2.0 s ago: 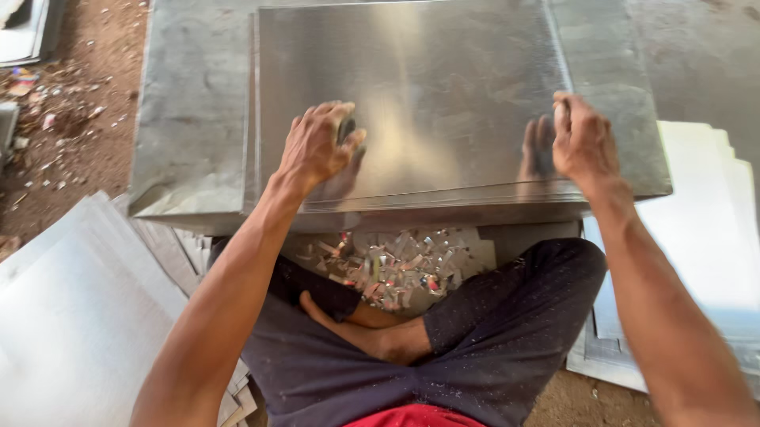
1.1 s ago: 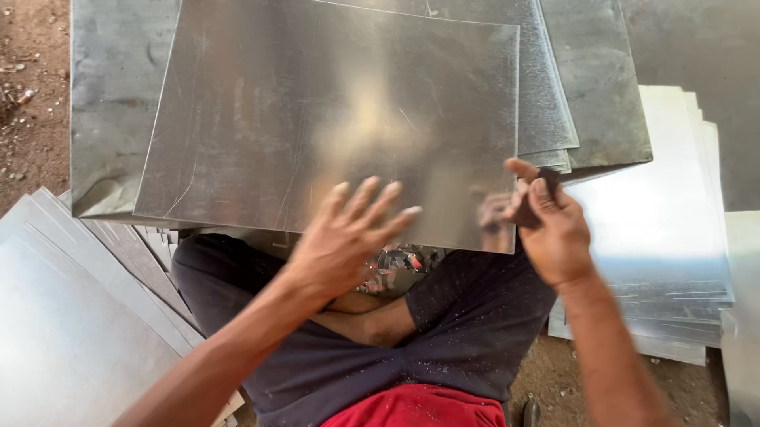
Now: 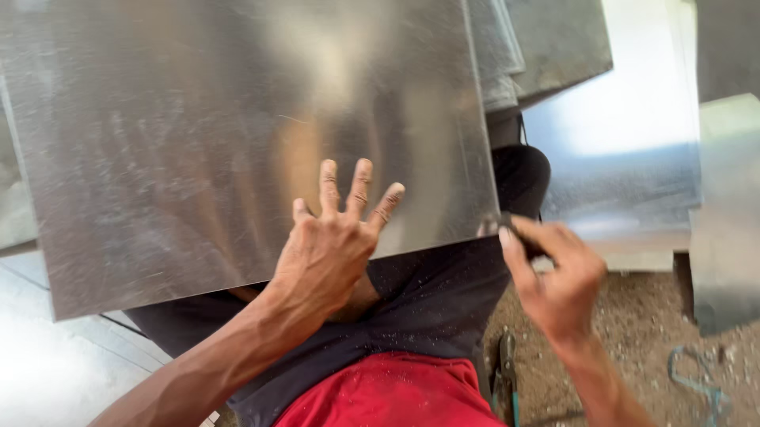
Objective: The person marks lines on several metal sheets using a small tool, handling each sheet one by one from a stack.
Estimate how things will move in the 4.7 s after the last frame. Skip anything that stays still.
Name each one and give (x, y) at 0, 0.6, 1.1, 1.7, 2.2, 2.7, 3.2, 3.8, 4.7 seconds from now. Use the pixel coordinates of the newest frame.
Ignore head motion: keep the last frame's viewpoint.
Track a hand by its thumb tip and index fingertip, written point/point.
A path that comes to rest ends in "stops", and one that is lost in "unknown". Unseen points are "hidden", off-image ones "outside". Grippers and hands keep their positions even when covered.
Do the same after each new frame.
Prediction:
rectangular metal sheet: (255, 113) (256, 121) (260, 137) (263, 132) (199, 106) (212, 130) (222, 112) (213, 120) (233, 124)
small dark marking tool: (518, 234) (541, 225) (406, 252) (509, 250) (488, 195) (504, 251) (375, 134) (443, 213) (454, 237)
left hand: (344, 246)/(398, 184) (362, 271)/(404, 184) (357, 244)/(407, 188) (360, 261)/(402, 192) (295, 222)/(343, 176) (270, 270)/(330, 233) (265, 260)/(297, 207) (303, 249)/(325, 179) (309, 255)/(335, 192)
right hand: (507, 244)/(508, 239) (523, 215)/(529, 207) (397, 238)/(407, 223) (492, 247)/(499, 235) (472, 194)/(471, 184) (486, 251)/(478, 248) (399, 143)/(394, 135) (435, 218)/(440, 206) (447, 239)/(454, 225)

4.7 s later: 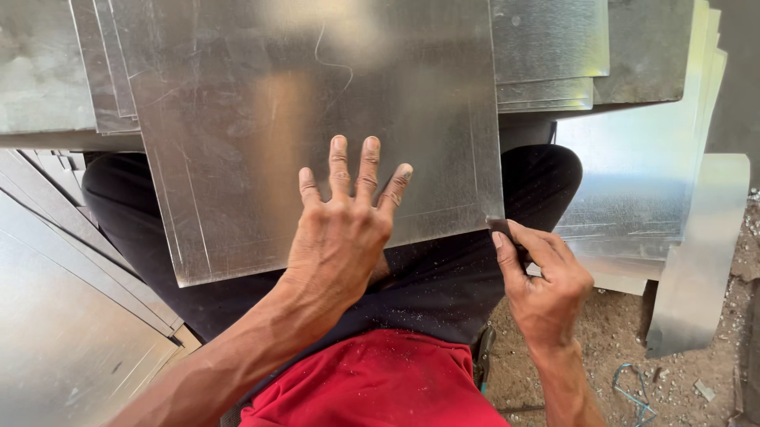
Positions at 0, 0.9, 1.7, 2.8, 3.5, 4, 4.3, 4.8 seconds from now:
rectangular metal sheet: (315, 65) (231, 45) (228, 20) (238, 76) (220, 74) (154, 51) (165, 47) (239, 57)
small dark marking tool: (507, 234) hidden (513, 109) (473, 222) (389, 231) (440, 117) (467, 139) (510, 175)
left hand: (360, 223)/(405, 164) (286, 208)/(325, 151) (325, 190)/(378, 128) (337, 218)/(399, 154) (329, 207)/(382, 156) (300, 211)/(351, 160) (309, 214)/(353, 158) (251, 285)/(271, 187)
right hand: (499, 234)/(510, 222) (432, 190)/(427, 185) (505, 120)/(510, 103) (460, 202)/(465, 192) (426, 236)/(434, 219) (444, 132)/(444, 121) (415, 250)/(410, 242) (511, 191)/(511, 166)

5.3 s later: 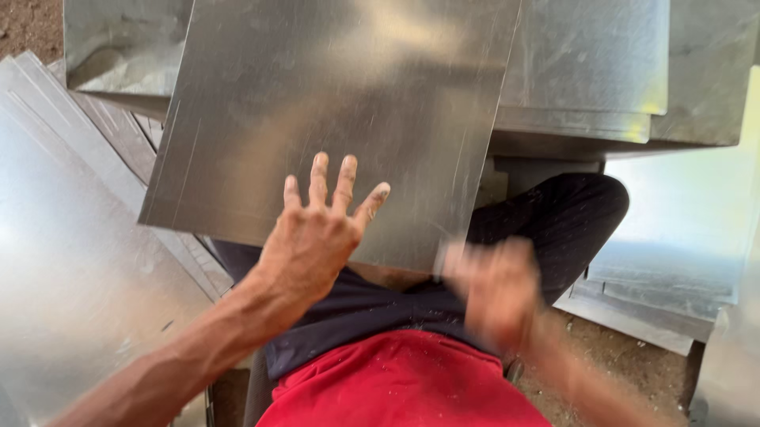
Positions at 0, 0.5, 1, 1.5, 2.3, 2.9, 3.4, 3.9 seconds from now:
rectangular metal sheet: (344, 77) (332, 80) (334, 82) (329, 75) (321, 66) (383, 122) (690, 138) (694, 184)
small dark marking tool: (533, 217) (508, 222) (554, 252) (404, 272) (507, 309) (565, 329) (706, 358) (667, 352)
left hand: (329, 235)/(385, 180) (375, 225)/(422, 172) (376, 237)/(429, 186) (374, 237)/(422, 182) (294, 224)/(348, 189) (286, 258)/(275, 262) (678, 304)/(658, 302) (583, 22)/(582, 19)
right hand: (457, 232)/(456, 236) (486, 221)/(488, 215) (561, 258)/(546, 247) (446, 267)/(449, 270) (431, 277)/(425, 271) (540, 326)/(537, 333) (690, 326)/(690, 331) (685, 346)/(662, 329)

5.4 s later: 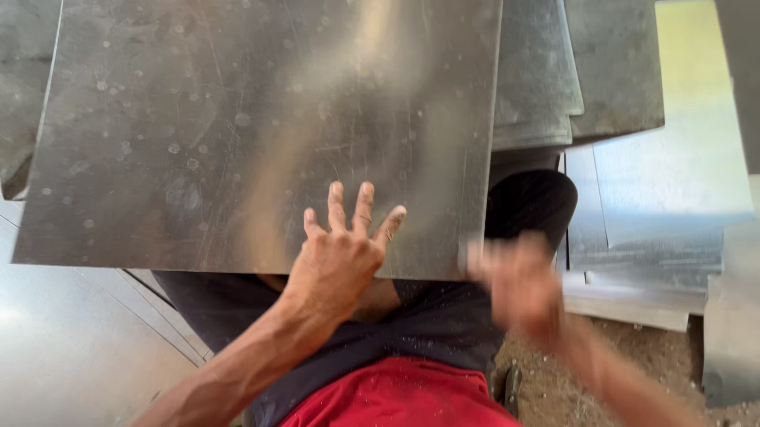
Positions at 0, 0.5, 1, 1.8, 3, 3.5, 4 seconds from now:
spotted rectangular metal sheet: (267, 113) (291, 109) (275, 115) (251, 106) (312, 100) (316, 99) (324, 104)
small dark marking tool: hidden (532, 245) (558, 261) (478, 219) (412, 145) (473, 236) (535, 228)
left hand: (346, 256)/(404, 204) (385, 232)/(439, 186) (373, 236)/(429, 184) (309, 231)/(362, 184) (299, 253)/(338, 199) (342, 244)/(367, 183) (350, 253)/(381, 194)
right hand: (466, 251)/(462, 248) (502, 235)/(505, 228) (571, 256)/(556, 245) (478, 230)/(477, 220) (432, 148)/(425, 136) (462, 239)/(468, 229) (514, 202)/(516, 195)

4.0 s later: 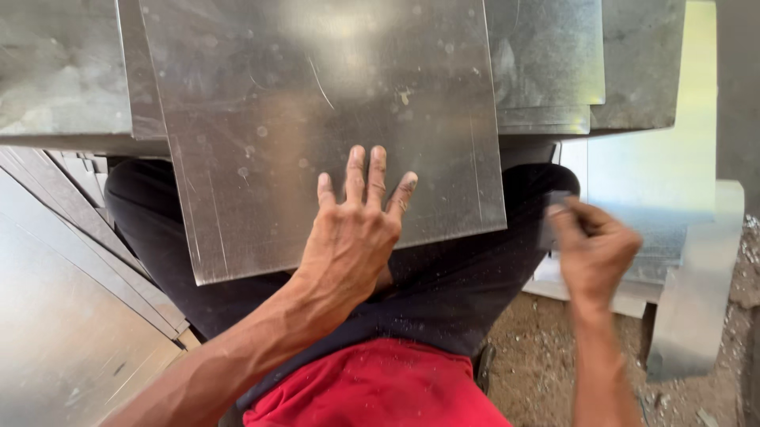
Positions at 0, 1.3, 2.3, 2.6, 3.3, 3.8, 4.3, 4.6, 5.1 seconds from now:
spotted rectangular metal sheet: (321, 77) (260, 65) (238, 90) (235, 106) (261, 110) (248, 102) (199, 63) (209, 74) (284, 66)
small dark marking tool: (555, 221) hidden (448, 138) (490, 162) (583, 218) (399, 254) (446, 126) (455, 140) (472, 166)
left hand: (361, 235)/(400, 175) (308, 221)/(347, 167) (304, 253)/(363, 193) (338, 234)/(387, 175) (367, 235)/(412, 174) (358, 229)/(399, 178) (330, 218)/(375, 169) (326, 224)/(373, 177) (271, 240)/(318, 191)
right hand: (537, 193)/(536, 186) (431, 225)/(412, 220) (462, 152)/(459, 145) (479, 284)/(472, 274) (577, 199)/(576, 189) (404, 254)/(410, 234) (456, 138)/(457, 128) (424, 294)/(405, 290) (472, 186)/(473, 165)

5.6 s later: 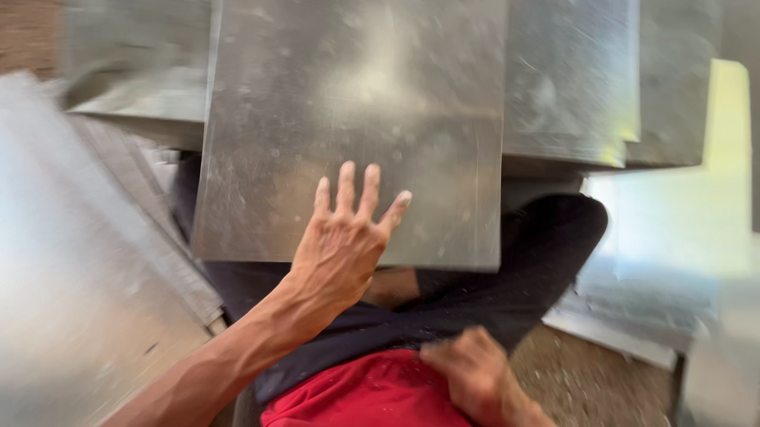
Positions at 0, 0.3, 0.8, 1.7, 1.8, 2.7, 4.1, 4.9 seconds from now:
spotted rectangular metal sheet: (356, 77) (358, 84) (359, 86) (325, 63) (324, 64) (449, 140) outside outside
rectangular metal sheet: (570, 69) (570, 69) (570, 69) (570, 69) (570, 69) (570, 69) (512, 74) (408, 80)
small dark marking tool: (518, 220) (524, 235) (585, 253) (536, 206) (490, 158) (565, 339) (664, 288) (501, 261)
left hand: (360, 242)/(406, 193) (391, 239)/(439, 189) (386, 239)/(430, 188) (309, 233)/(372, 191) (307, 231)/(370, 189) (295, 248)/(279, 262) (472, 190)/(522, 166) (477, 268)/(504, 250)
right hand: (452, 324)/(437, 319) (524, 231)/(526, 223) (588, 242)/(581, 234) (522, 208)/(524, 196) (495, 175)/(495, 165) (533, 330)/(540, 338) (655, 285)/(636, 262) (517, 270)/(528, 252)

